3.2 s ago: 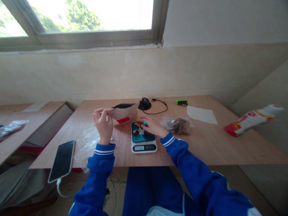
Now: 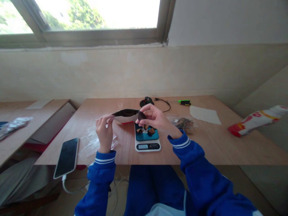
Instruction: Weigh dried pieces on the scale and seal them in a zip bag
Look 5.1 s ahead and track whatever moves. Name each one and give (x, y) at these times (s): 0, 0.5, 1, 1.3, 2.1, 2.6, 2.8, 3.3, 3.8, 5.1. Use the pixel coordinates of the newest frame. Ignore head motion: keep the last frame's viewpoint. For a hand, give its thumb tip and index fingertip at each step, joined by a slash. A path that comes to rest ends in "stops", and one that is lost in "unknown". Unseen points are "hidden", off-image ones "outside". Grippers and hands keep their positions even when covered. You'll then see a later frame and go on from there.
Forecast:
brown paper pouch with red label: (125, 118) (119, 111) (119, 112) (119, 112) (122, 118) (122, 118) (123, 118) (122, 116) (120, 109) (119, 109)
dark dried piece: (142, 116) (145, 134) (144, 134) (146, 135) (146, 135) (146, 135) (146, 135) (146, 135) hidden hidden
small brown dried piece: hidden hidden hidden hidden hidden hidden hidden (130, 110) (139, 121) hidden
left hand: (112, 119)/(114, 117) (104, 106)/(106, 104) (106, 107)/(107, 105) (107, 107)/(108, 105) (115, 120)/(120, 119) (115, 122)/(121, 120) (116, 122)/(121, 121) (113, 119)/(117, 117) (105, 102)/(107, 99) (136, 125)/(140, 121)
right hand: (139, 122)/(137, 113) (146, 138)/(143, 132) (147, 136)/(145, 135) (147, 131)/(143, 130) unknown

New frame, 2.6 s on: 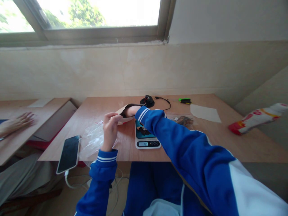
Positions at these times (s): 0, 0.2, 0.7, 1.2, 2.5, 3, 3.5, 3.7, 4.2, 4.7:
brown paper pouch with red label: (123, 116) (124, 116) (123, 114) (121, 107) stops
small brown dried piece: hidden hidden (131, 107) (140, 119) hidden hidden hidden hidden hidden hidden
small brown dried piece: hidden hidden hidden hidden hidden (157, 125) (157, 125) (157, 125) (157, 124) (154, 118)
left hand: (116, 119)/(122, 118) (117, 120)/(122, 118) (114, 117)/(118, 115) (106, 100)/(109, 97) (136, 123)/(141, 119) (126, 140)/(129, 139) (121, 142)/(123, 140) (122, 142)/(124, 140) (132, 142)/(134, 141) (129, 143)/(132, 142)

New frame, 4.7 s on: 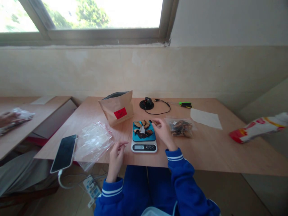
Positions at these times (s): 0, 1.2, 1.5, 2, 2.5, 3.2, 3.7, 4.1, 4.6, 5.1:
clear zip bag: hidden hidden hidden hidden hidden hidden hidden (95, 141) (98, 136) (126, 145)
small brown dried piece: (151, 121) (152, 129) (152, 129) (151, 130) (154, 129) hidden hidden hidden hidden hidden
left hand: (124, 145)/(127, 144) (123, 147)/(126, 147) (123, 147)/(126, 147) (122, 148)/(125, 147) (121, 148)/(124, 148) (114, 148)/(117, 147) (105, 146)/(102, 143) (105, 146)/(101, 143) (107, 134)/(107, 134) (121, 140)/(123, 137)
right hand: (153, 123)/(152, 120) (149, 135)/(149, 130) (150, 135)/(149, 129) (148, 135)/(149, 132) (149, 133)/(151, 129) (121, 93)/(116, 90) (151, 139)/(145, 139) (166, 150)/(159, 150) (162, 145)/(156, 145) (128, 151)/(127, 144)

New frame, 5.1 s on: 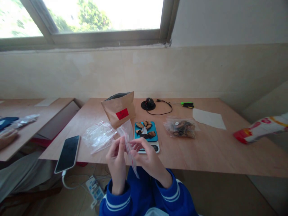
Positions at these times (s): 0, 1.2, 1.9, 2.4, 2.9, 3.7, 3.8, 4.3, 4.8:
clear zip bag: (128, 146) (146, 135) (131, 126) (130, 125) (138, 127) (148, 131) stops
bunch of brown dried pieces: (145, 130) (145, 130) (146, 130) (147, 130) (150, 127) (152, 111) (152, 110) (150, 113) (151, 119)
left hand: (123, 141)/(125, 138) (140, 128)/(139, 117) (127, 119)/(126, 122) (124, 118)/(123, 121) (132, 120)/(129, 123) (149, 119)/(146, 121) (149, 118)/(147, 119) (148, 118)/(145, 117) (149, 119)/(144, 120)
right hand: (131, 152)/(129, 144) (144, 125)/(144, 125) (141, 142)/(140, 121) (143, 135)/(141, 128) (146, 128)/(146, 126) (148, 104)/(145, 107) (148, 103)/(145, 106) (146, 108)/(143, 111) unknown

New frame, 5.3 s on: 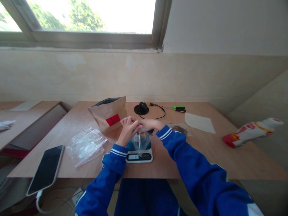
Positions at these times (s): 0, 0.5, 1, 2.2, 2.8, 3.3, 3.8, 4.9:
clear zip bag: (141, 141) (141, 136) (137, 133) (143, 150) (148, 154) (145, 154) (145, 155) (150, 157)
bunch of brown dried pieces: (145, 130) (142, 131) (140, 133) (144, 153) (148, 157) (145, 158) (146, 159) (151, 161)
left hand: (140, 126)/(138, 127) (142, 129)/(142, 129) (135, 128)/(133, 124) (126, 139)/(130, 142) (132, 140)/(134, 144) (130, 141)/(132, 145) (128, 143)/(130, 146) (133, 144)/(134, 148)
right hand: (138, 134)/(140, 134) (135, 126)/(134, 125) (143, 129)/(143, 114) (163, 142)/(162, 140) (166, 142)/(161, 141) (163, 145)/(160, 145) (165, 144)/(161, 144) (166, 145)/(162, 146)

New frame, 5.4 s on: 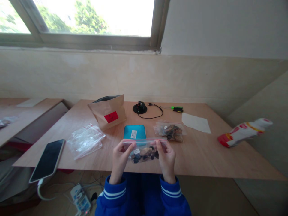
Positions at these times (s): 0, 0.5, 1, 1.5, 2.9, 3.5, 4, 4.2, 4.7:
left hand: (135, 143)/(134, 143) (134, 144)/(133, 144) (135, 145)/(134, 147) (139, 148)/(139, 148) (139, 147)/(139, 147) (134, 144)/(134, 147) stops
right hand: (156, 140)/(154, 143) (151, 144)/(149, 145) (148, 147)/(147, 148) (148, 146)/(147, 148) (148, 147)/(147, 141) (145, 147)/(145, 149) (150, 144)/(149, 148) (145, 146)/(145, 148) (145, 147)/(145, 150)

